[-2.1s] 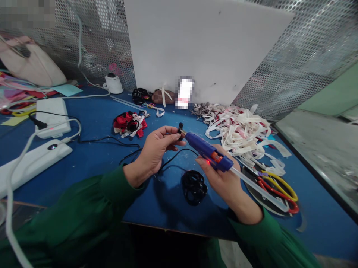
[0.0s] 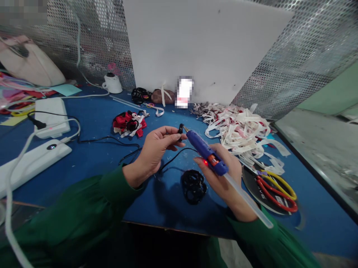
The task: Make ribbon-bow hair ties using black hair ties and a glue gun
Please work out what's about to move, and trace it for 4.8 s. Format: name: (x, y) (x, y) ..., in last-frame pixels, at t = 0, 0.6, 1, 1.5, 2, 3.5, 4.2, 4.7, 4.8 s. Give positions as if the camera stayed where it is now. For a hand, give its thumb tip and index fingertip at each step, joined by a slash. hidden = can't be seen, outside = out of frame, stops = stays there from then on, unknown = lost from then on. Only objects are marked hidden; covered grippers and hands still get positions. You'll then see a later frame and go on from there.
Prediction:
blue glue gun: (205, 153) (200, 155) (201, 155) (203, 156) (218, 145) (196, 146) stops
left hand: (184, 134)/(180, 134) (181, 132)/(178, 132) (181, 131)/(178, 132) (183, 133)/(178, 132) (182, 132)/(177, 132) (177, 135)/(174, 134) stops
right hand: (196, 157)/(203, 154) (198, 159)/(198, 153) (197, 158)/(200, 155) (193, 161)/(200, 158) (206, 149)/(204, 154) (210, 109)/(209, 111) (198, 106)/(200, 105) (195, 109)/(198, 108) (195, 110)/(198, 109)

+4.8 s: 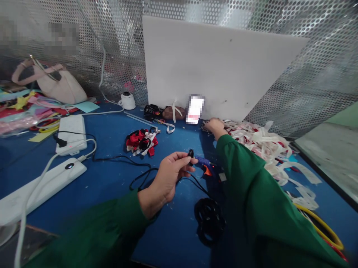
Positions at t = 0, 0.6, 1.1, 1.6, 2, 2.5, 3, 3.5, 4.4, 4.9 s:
black hair tie: (191, 156) (191, 155) (192, 156) (194, 157) (201, 165) (200, 164) (202, 165) (209, 166) stops
white ribbon bow: hidden (213, 121) (229, 130) (212, 163) (209, 175) (212, 171) (213, 172) stops
left hand: (192, 158)/(189, 157) (192, 158)/(189, 156) (192, 159)/(190, 157) (196, 161)/(192, 158) (211, 175)/(201, 166) (210, 173)/(201, 165) (211, 176)/(203, 167) (211, 172)/(209, 167) (211, 175)/(211, 170) (209, 175)/(211, 171)
right hand: (206, 125)/(210, 124) (214, 125)/(213, 126) (227, 135)/(228, 135) (222, 162)/(219, 154) (212, 171)/(209, 162) (211, 171)/(213, 172) (211, 172)/(213, 176) (213, 173)/(215, 176) (213, 172)/(217, 176) (213, 173)/(218, 176)

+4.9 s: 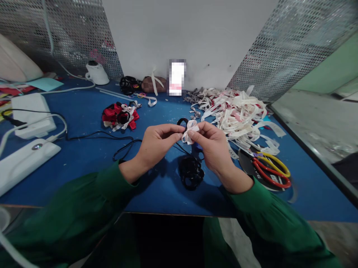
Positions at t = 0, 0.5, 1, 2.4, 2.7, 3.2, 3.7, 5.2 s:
white ribbon bow: (190, 132) (187, 133) (185, 133) stops
left hand: (185, 134)/(187, 131) (185, 134)/(184, 133) (183, 133)/(182, 135) (180, 133)/(181, 135) (183, 132)/(182, 135) (181, 133)/(179, 136) stops
right hand: (188, 131)/(193, 135) (185, 133)/(188, 137) (185, 132)/(186, 138) stops

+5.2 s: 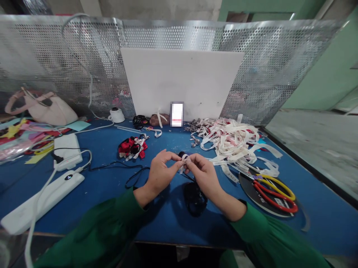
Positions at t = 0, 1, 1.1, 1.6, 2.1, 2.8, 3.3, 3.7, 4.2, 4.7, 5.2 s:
black hair tie: (182, 156) (181, 158) (181, 157) (182, 156) (182, 155) (183, 157) (184, 159) (183, 158) (180, 155) (151, 142) (130, 133)
white ribbon bow: (185, 162) (184, 161) (184, 161) (184, 162) (184, 162) (187, 165) (188, 164) (187, 164) (184, 161) (160, 137) (137, 138)
left hand: (183, 161)/(181, 163) (186, 161)/(184, 165) (185, 161)/(183, 164) (182, 156)/(184, 163) (183, 161)/(182, 164) (185, 163)/(186, 167) (188, 165)/(186, 168) (187, 164)/(185, 168) (183, 161)/(181, 164) (161, 138)/(160, 141) (134, 137)/(134, 139)
right hand: (185, 159)/(186, 166) (186, 159)/(188, 165) (186, 160)/(188, 165) (186, 159)/(188, 164) (185, 160)/(187, 165) (186, 158)/(190, 164) (186, 157)/(190, 165) (186, 157)/(189, 166) (189, 156)/(190, 161) (207, 142)/(208, 148) (206, 145)/(207, 150)

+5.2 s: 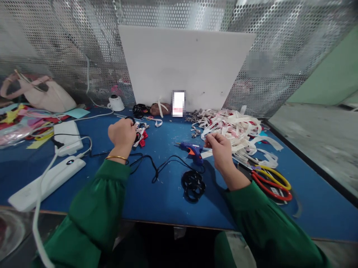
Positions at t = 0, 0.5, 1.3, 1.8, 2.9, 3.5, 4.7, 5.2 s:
blue glue gun: (192, 149) (192, 149) (194, 148) (195, 146) (209, 139) (208, 140) (204, 144) (205, 149)
black hair tie: hidden hidden hidden (192, 174) (186, 147) (191, 146) (188, 155) (180, 139)
left hand: (133, 126)/(133, 127) (134, 132)/(132, 132) (189, 174)/(191, 171) (190, 172)/(188, 171) (184, 148)/(184, 148) (185, 151)/(185, 146) (192, 161)/(188, 164) (184, 145)/(184, 136)
right hand: (206, 134)/(208, 140) (210, 132)/(211, 137) (192, 151)/(204, 160) (195, 147)/(197, 150) (197, 144)/(201, 143) (193, 146)/(200, 146) (190, 149)/(195, 151) (192, 151)/(196, 155)

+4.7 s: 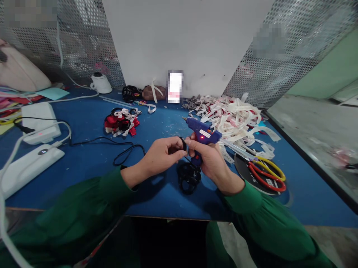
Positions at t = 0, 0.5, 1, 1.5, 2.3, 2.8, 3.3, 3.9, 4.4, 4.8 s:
blue glue gun: (202, 134) (204, 139) (199, 146) stops
black hair tie: (183, 145) (175, 127) (171, 124) stops
left hand: (187, 153)/(182, 155) (180, 135)/(179, 124) (176, 133)/(176, 120) stops
right hand: (186, 139)/(191, 141) (188, 141)/(193, 146) (183, 151)/(192, 156) stops

